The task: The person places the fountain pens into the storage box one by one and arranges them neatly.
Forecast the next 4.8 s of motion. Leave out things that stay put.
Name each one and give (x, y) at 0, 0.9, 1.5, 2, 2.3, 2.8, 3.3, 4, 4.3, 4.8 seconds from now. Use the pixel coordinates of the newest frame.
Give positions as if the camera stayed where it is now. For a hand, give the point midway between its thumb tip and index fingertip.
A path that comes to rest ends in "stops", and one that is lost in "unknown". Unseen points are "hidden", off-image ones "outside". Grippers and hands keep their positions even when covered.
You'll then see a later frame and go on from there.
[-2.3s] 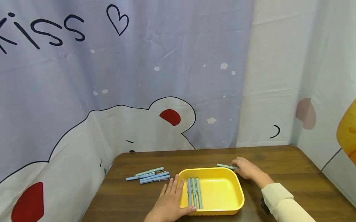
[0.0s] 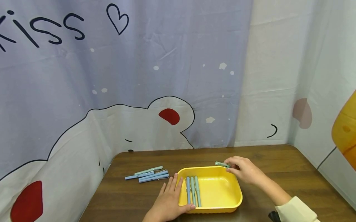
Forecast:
light green fountain pen: (228, 166) (222, 170) (217, 177) (216, 180) (215, 180) (213, 185) (210, 188) (205, 190) stops
right hand: (223, 167) (217, 168) (214, 171) (212, 174) (211, 171) (208, 177) (205, 181) (201, 186) (200, 187) (202, 184)

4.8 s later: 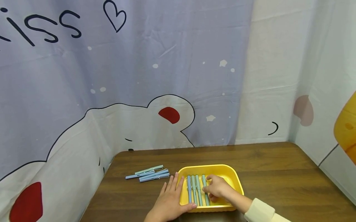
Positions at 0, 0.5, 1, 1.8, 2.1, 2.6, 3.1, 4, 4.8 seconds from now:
light blue fountain pen: (154, 178) (154, 178) (154, 178) (154, 178) (154, 178) (154, 178) (155, 177) (156, 181) (160, 184)
right hand: (203, 183) (215, 173) (222, 175) (223, 182) stops

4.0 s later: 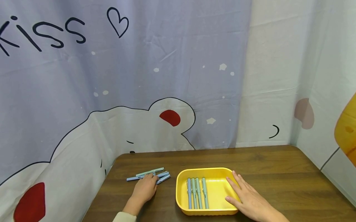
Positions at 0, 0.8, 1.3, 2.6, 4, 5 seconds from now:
light blue fountain pen: (157, 183) (161, 186) (170, 185) (205, 182) (221, 191) (226, 192)
left hand: (156, 181) (161, 181) (170, 175) (204, 174) (220, 187) (224, 193)

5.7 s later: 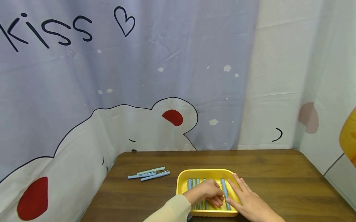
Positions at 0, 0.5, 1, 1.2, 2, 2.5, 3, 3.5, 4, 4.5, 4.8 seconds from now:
left hand: (221, 192) (206, 181) (179, 166) (171, 164) (160, 168) (159, 173) (158, 174) (157, 174) stops

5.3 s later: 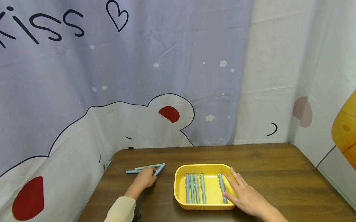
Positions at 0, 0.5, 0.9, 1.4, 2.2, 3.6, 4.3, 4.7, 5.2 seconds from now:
light blue fountain pen: (155, 175) (158, 173) (161, 171) (166, 170) (185, 172) (208, 181) (213, 183) (215, 186) (217, 186)
left hand: (154, 172) (158, 171) (161, 168) (167, 166) (186, 169) (208, 179) (213, 182) (214, 186) (216, 190)

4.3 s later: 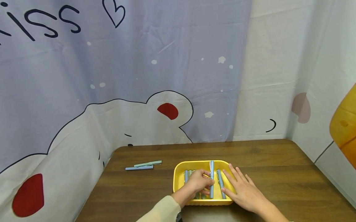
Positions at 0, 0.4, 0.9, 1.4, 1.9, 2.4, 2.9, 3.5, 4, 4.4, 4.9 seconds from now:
left hand: (211, 178) (213, 182) (214, 186) (215, 187) (212, 184) (209, 177) (190, 165) (164, 161) (151, 164) (145, 167) (142, 170)

